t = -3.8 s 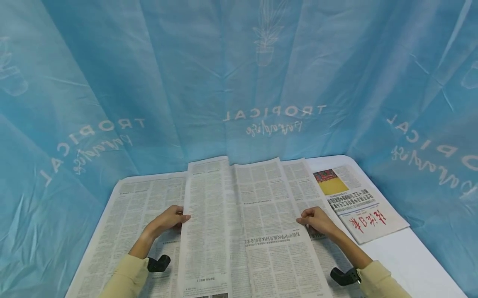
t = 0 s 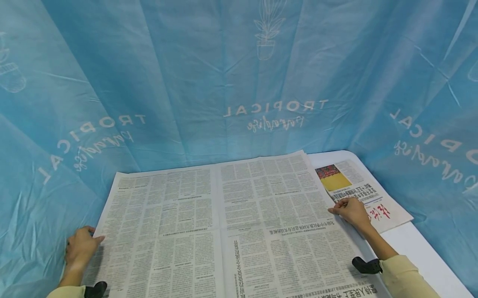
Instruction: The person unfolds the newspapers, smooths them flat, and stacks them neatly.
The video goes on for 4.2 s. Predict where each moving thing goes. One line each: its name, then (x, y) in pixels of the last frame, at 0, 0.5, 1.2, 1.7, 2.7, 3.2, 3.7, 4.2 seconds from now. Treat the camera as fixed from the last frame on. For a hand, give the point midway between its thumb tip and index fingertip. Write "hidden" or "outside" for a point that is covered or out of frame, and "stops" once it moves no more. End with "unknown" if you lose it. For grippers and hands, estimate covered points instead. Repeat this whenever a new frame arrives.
left hand: (98, 238) (96, 234) (100, 237) (101, 240) (162, 219) (207, 223) (233, 228) (254, 232)
right hand: (335, 212) (335, 212) (339, 212) (336, 212) (346, 214) (351, 213) (360, 218) (357, 224)

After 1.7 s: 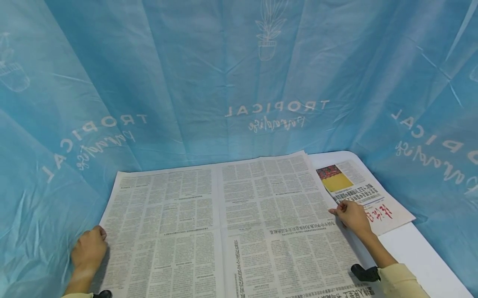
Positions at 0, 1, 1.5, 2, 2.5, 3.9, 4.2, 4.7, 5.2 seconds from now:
newspaper with red masthead and color pictures: (362, 197) (362, 197) (362, 197) (365, 198) (364, 202) (317, 216) (313, 218) (302, 222) (294, 228)
left hand: (102, 238) (163, 219) (207, 223) (234, 228) (254, 232) (265, 235) (265, 232) (262, 224) (262, 223)
right hand: (337, 213) (347, 214) (352, 214) (361, 219) (357, 224) (309, 243) (305, 246) (294, 252) (280, 260)

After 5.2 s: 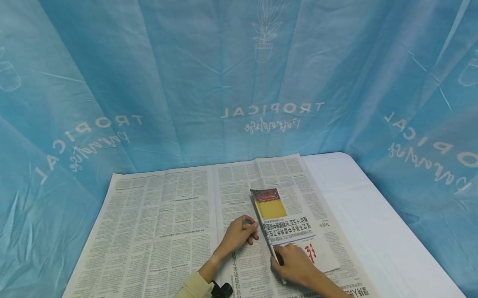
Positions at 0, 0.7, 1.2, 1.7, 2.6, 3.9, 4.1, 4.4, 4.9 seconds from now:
newspaper with red masthead and color pictures: (291, 229) (285, 234) (281, 235) (267, 240) (246, 240) (245, 238) stops
left hand: (259, 224) (257, 225) (253, 225) (238, 227) (216, 229) (220, 204) (219, 205) (219, 205) (215, 200)
right hand: (276, 261) (266, 267) (269, 245) (274, 243) (271, 240) (269, 240) (269, 240) (271, 238) (273, 226)

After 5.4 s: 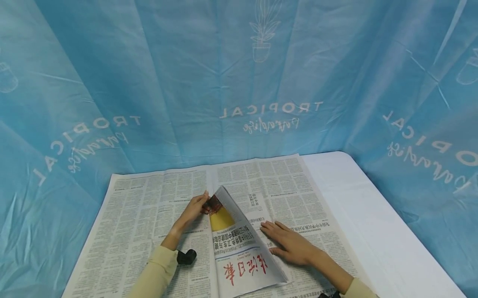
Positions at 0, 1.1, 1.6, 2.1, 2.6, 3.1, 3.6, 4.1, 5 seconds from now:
newspaper with red masthead and color pictures: (240, 238) (232, 242) (232, 241) (233, 238) stops
left hand: (211, 198) (193, 225) (174, 222) (171, 215) (174, 219) (178, 221) (175, 224) (175, 223) (181, 221)
right hand: (266, 239) (269, 236) (277, 231) (283, 231) (283, 231) (285, 216) (284, 215) (284, 217) (276, 211)

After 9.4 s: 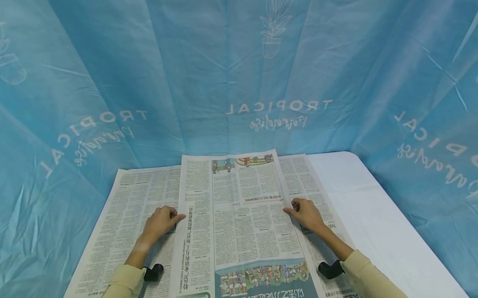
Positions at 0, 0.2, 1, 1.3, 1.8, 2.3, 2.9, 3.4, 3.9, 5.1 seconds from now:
left hand: (182, 220) (181, 220) (180, 220) (181, 220) (181, 220) (197, 208) (246, 197) (264, 197) (278, 194) (280, 196)
right hand: (289, 212) (291, 212) (296, 227) (296, 230) (298, 232) (300, 232) (300, 231) (299, 232) stops

